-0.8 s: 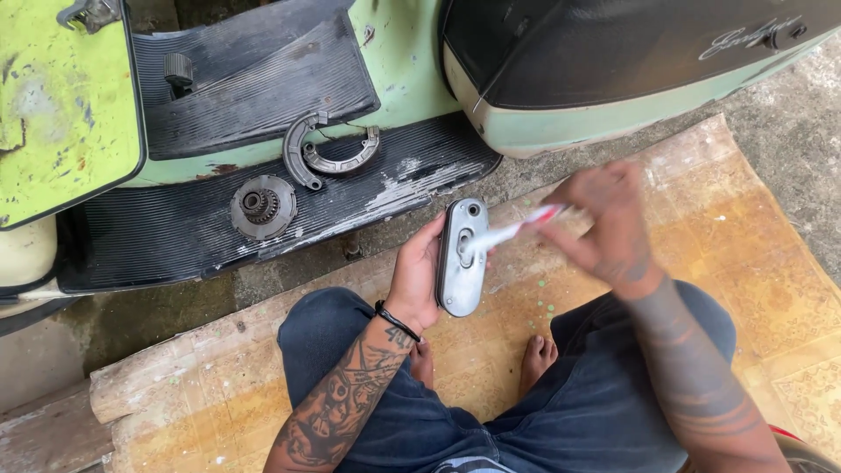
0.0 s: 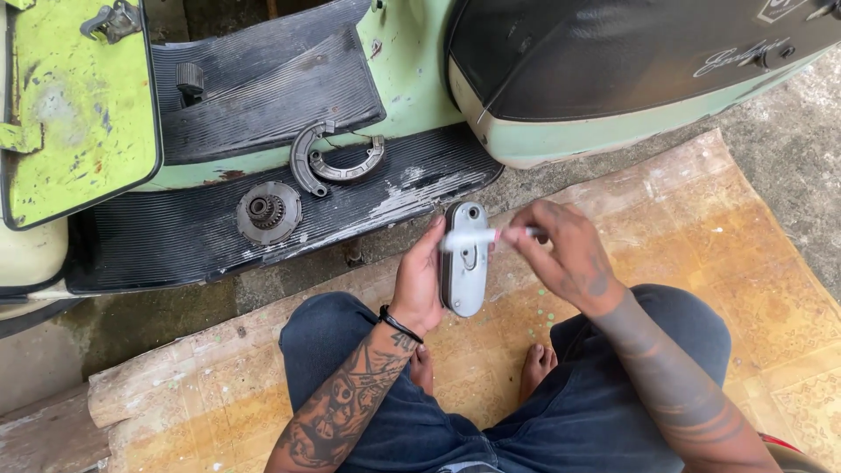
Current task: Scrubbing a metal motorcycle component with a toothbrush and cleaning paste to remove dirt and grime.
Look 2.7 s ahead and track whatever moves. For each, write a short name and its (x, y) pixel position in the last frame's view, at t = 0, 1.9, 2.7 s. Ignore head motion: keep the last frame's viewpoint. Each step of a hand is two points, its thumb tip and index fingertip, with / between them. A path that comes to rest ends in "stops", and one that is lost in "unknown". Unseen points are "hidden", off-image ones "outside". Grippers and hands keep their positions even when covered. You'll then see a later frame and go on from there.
oval silver metal component: (465, 259) (473, 251) (488, 219)
red and white toothbrush: (493, 236) (482, 214) (510, 181)
left hand: (435, 225)/(458, 212) outside (482, 199)/(492, 180)
right hand: (507, 234)/(511, 227) (457, 266)/(468, 236) (473, 241)/(498, 206)

